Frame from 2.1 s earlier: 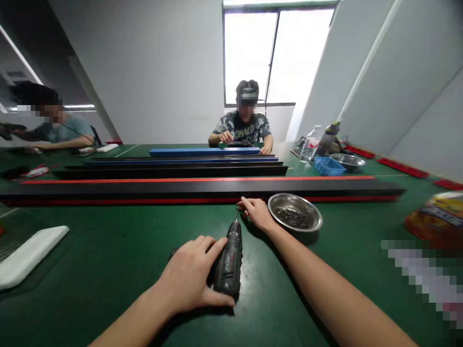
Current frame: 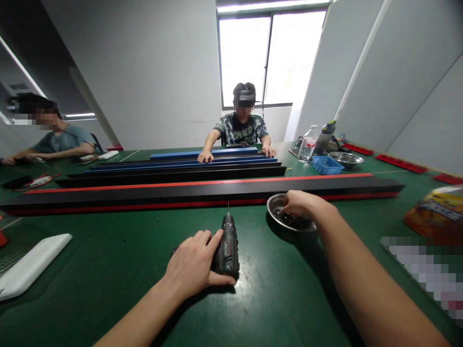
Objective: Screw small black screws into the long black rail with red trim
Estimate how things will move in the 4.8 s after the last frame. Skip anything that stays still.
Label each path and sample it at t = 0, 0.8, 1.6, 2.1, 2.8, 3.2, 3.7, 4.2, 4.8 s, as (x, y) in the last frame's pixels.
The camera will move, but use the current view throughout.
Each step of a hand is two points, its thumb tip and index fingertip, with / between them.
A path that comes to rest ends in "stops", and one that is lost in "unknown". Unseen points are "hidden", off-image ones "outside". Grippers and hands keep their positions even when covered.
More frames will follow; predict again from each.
black cordless screwdriver: (227, 250) (226, 260) (229, 266) (230, 266) (230, 265) (227, 250) (227, 249) (225, 252) (226, 260)
small black screw: hidden hidden (239, 209) (239, 210) (238, 209) (229, 204) hidden hidden hidden
left hand: (232, 283)/(222, 234) (227, 300)/(222, 242) (229, 313)/(225, 248) (231, 313)/(227, 247) (232, 312)/(228, 247) (230, 282)/(222, 234) (232, 283)/(221, 234) (227, 286)/(221, 237) (226, 300)/(222, 242)
right hand: (282, 212)/(287, 212) (283, 212)/(284, 211) (240, 208)/(236, 209) (242, 209)/(237, 210) (242, 210)/(236, 208) (236, 209)/(233, 211) (267, 198)/(278, 209) (291, 222)/(292, 222) (278, 201)/(278, 205)

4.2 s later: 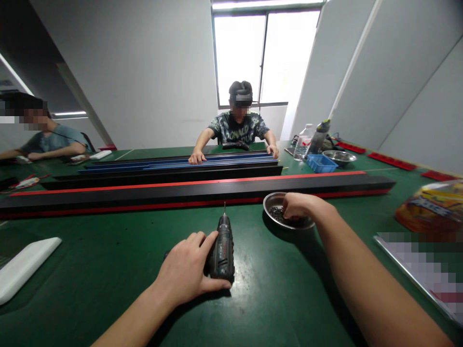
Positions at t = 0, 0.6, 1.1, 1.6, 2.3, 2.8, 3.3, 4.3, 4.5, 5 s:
black cordless screwdriver: (222, 252) (223, 259) (225, 264) stops
left hand: (225, 285)/(218, 236) (224, 299)/(219, 241) (226, 310)/(222, 246) (229, 316)/(224, 247) stops
right hand: (287, 220)/(288, 220) (274, 200)/(274, 203) (235, 202)/(232, 204) (240, 207)/(238, 211) (236, 206)/(234, 208) stops

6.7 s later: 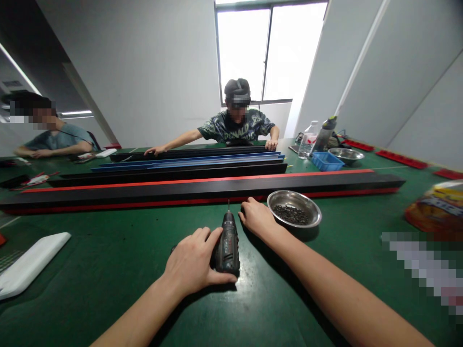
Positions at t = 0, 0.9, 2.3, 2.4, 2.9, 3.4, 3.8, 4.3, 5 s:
black cordless screwdriver: (228, 248) (232, 263) (232, 264) (232, 264) (232, 264) (231, 264) (232, 264) (232, 251) (230, 247)
small black screw: hidden (241, 206) (242, 205) (242, 205) (241, 205) (241, 206) (240, 206) (232, 202) hidden
left hand: (232, 280)/(223, 232) (234, 308)/(227, 244) (235, 312)/(229, 244) (235, 313)/(229, 245) (236, 315)/(229, 245) (235, 313)/(229, 244) (235, 312)/(229, 244) (238, 286)/(226, 235) (235, 280)/(224, 232)
right hand: (240, 212)/(244, 212) (242, 204)/(242, 207) (243, 201)/(240, 207) (243, 201)/(240, 207) (242, 203)/(239, 206) (242, 203)/(239, 207) (241, 204)/(237, 209) (241, 205)/(237, 206) (270, 192)/(281, 200)

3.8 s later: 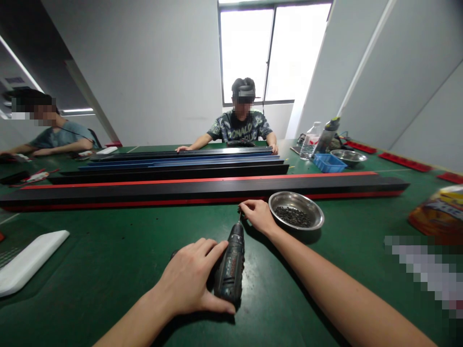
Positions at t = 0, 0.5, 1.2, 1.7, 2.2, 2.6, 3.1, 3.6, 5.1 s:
black cordless screwdriver: (231, 266) (231, 252) (229, 249) (228, 248) (228, 251) (230, 263) (231, 268) (231, 267) (229, 249)
small black screw: (240, 207) (232, 203) hidden hidden hidden hidden hidden hidden hidden
small black screw: hidden hidden hidden hidden hidden (243, 194) (239, 205) (239, 205) (229, 201)
left hand: (233, 316)/(228, 246) (237, 288)/(225, 236) (234, 282)/(223, 233) (232, 283)/(222, 234) (231, 289)/(222, 236) (233, 311)/(226, 245) (235, 318)/(227, 247) (233, 316)/(228, 246) (234, 286)/(223, 232)
right hand: (241, 205)/(237, 209) (241, 206)/(237, 206) (271, 193)/(281, 202) (282, 215)/(284, 211) (283, 204)/(282, 206) (243, 194)/(241, 199) (240, 204)/(237, 210) (239, 203)/(236, 211) (234, 204)/(236, 209)

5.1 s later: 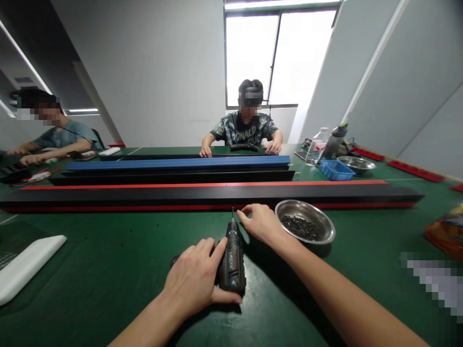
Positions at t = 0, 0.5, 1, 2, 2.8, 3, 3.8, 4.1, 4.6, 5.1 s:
black cordless screwdriver: (232, 260) (232, 261) (232, 271) (232, 274) (234, 282) stops
small black screw: hidden hidden hidden (275, 199) (243, 214) stops
left hand: (237, 302)/(226, 241) (237, 304)/(226, 244) (235, 318)/(226, 250) (235, 326)/(228, 254) (239, 337)/(231, 256) (241, 343)/(231, 258) (242, 333)/(232, 257) (244, 341)/(232, 257) (242, 338)/(231, 257) (240, 341)/(232, 257)
right hand: (239, 212)/(239, 216) (290, 223)/(295, 225) (292, 224)/(290, 226) (276, 201)/(275, 203) (244, 212)/(240, 215) stops

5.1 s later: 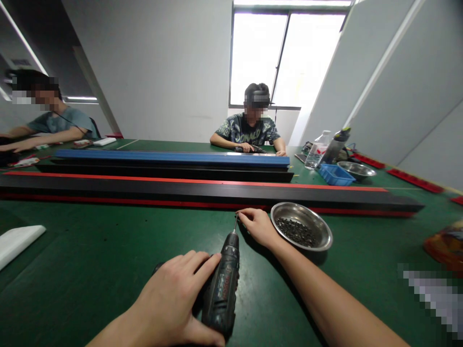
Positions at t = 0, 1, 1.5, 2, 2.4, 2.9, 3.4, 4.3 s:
black cordless screwdriver: (223, 285) (223, 285) (222, 285) (223, 263) (223, 263) (222, 262) (221, 266) (221, 271)
small black screw: (237, 214) (238, 214) (236, 213) (227, 207) hidden hidden hidden hidden
left hand: outside/(222, 259) outside/(221, 260) outside/(221, 259) (223, 309)/(217, 244) (223, 308)/(216, 245) (223, 309)/(215, 245) (224, 318)/(216, 248) (222, 328)/(217, 252)
right hand: (239, 214)/(233, 215) (241, 212)/(235, 215) (239, 216)/(233, 213) (236, 217)/(231, 219) (272, 208)/(277, 219) (284, 224)/(284, 224) (286, 223)/(283, 223) (281, 212)/(280, 213)

